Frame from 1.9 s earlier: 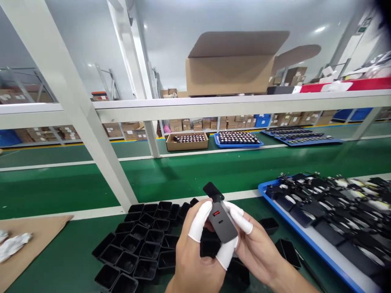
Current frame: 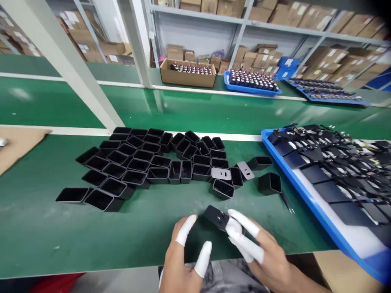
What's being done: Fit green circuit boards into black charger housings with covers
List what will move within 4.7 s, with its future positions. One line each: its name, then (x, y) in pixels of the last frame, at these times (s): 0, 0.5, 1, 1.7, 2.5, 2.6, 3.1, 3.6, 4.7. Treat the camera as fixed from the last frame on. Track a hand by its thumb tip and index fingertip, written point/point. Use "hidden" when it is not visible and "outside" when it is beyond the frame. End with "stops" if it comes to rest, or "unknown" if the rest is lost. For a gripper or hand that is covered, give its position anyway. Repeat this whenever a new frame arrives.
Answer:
black charger housing: (227, 224) (229, 219) (218, 241) (214, 259) (190, 243) (203, 261) (207, 243) stops
green circuit board with black plug cover: (220, 220) (219, 218) (198, 200) (213, 216) (307, 228) (304, 240) (235, 237) (229, 239) (227, 241)
left hand: (199, 241)/(192, 219) (199, 240)/(197, 221) (232, 251)/(204, 210) (219, 271)/(213, 227) (207, 258)/(198, 228) (215, 261)/(204, 223) (236, 252)/(210, 212) (226, 255)/(208, 210) (232, 251)/(214, 219)
right hand: (247, 248)/(234, 236) (244, 242)/(233, 228) (228, 224)/(214, 219) (227, 234)/(214, 219) (325, 212)/(314, 213) (338, 208)/(313, 204) (247, 271)/(223, 202) (229, 289)/(217, 233) (227, 282)/(224, 246)

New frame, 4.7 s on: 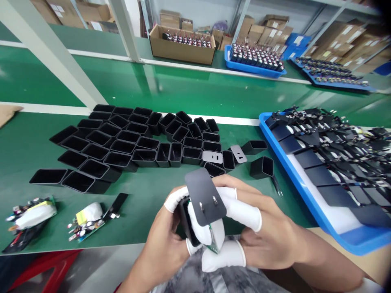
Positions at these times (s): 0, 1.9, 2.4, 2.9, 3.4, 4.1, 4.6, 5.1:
black charger housing: (191, 222) (191, 230) (194, 223) (194, 215) (198, 217) (193, 219) (210, 211) (210, 211)
green circuit board with black plug cover: (208, 223) (203, 226) (200, 214) (197, 207) (201, 211) (196, 206) (201, 208) (197, 206)
left hand: (215, 231)/(198, 201) (215, 235)/(204, 193) (220, 234)/(207, 192) (212, 221)/(196, 188) (199, 216)/(197, 195) (195, 216)/(196, 192) (200, 228)/(194, 203) (177, 220)/(176, 207)
right hand: (204, 261)/(204, 227) (195, 270)/(186, 210) (192, 232)/(185, 190) (196, 254)/(201, 202) (212, 226)/(207, 200) (208, 208)/(201, 201) (218, 226)/(206, 214) (209, 226)/(209, 197)

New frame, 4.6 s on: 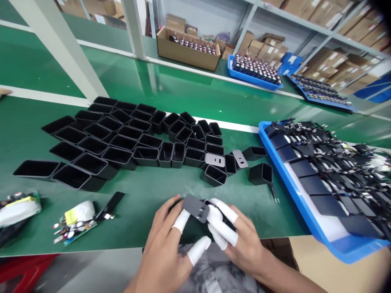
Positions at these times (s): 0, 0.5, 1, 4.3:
black charger housing: (211, 215) (212, 214) (202, 227) (215, 72)
green circuit board with black plug cover: (202, 211) (197, 208) (178, 198) hidden
left hand: (200, 232)/(195, 205) (176, 224)/(177, 210) (218, 237)/(194, 196) outside
right hand: (217, 230)/(207, 217) (211, 230)/(211, 200) (216, 209)/(201, 207) (99, 273)/(101, 259)

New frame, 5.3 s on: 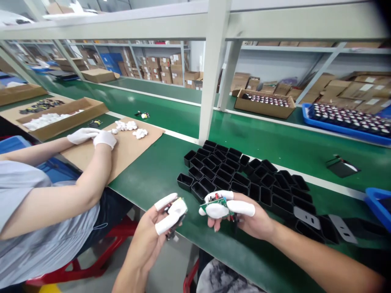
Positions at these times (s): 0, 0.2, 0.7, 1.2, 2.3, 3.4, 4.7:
green circuit board with yellow transformer and plug cover: (216, 207) (227, 195) (223, 179) (242, 170) (246, 165) (266, 148) (235, 130)
green circuit board with yellow transformer and plug cover: (188, 200) (194, 200) (195, 186) (206, 179) (220, 170) (226, 149) (213, 133)
right hand: (225, 204)/(208, 208) (235, 182)/(219, 201) (229, 168)/(217, 187) (252, 185)/(231, 160) (252, 187)/(230, 157) (269, 164)/(256, 147) (238, 140)/(227, 128)

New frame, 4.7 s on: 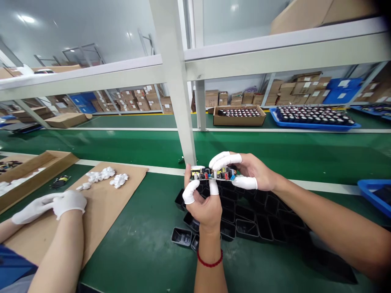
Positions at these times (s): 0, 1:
green circuit board with yellow transformer and plug cover: (225, 174) (215, 173)
left hand: (210, 179)/(201, 184) (205, 178)/(194, 180)
right hand: (232, 182)/(216, 173) (222, 182)/(207, 171)

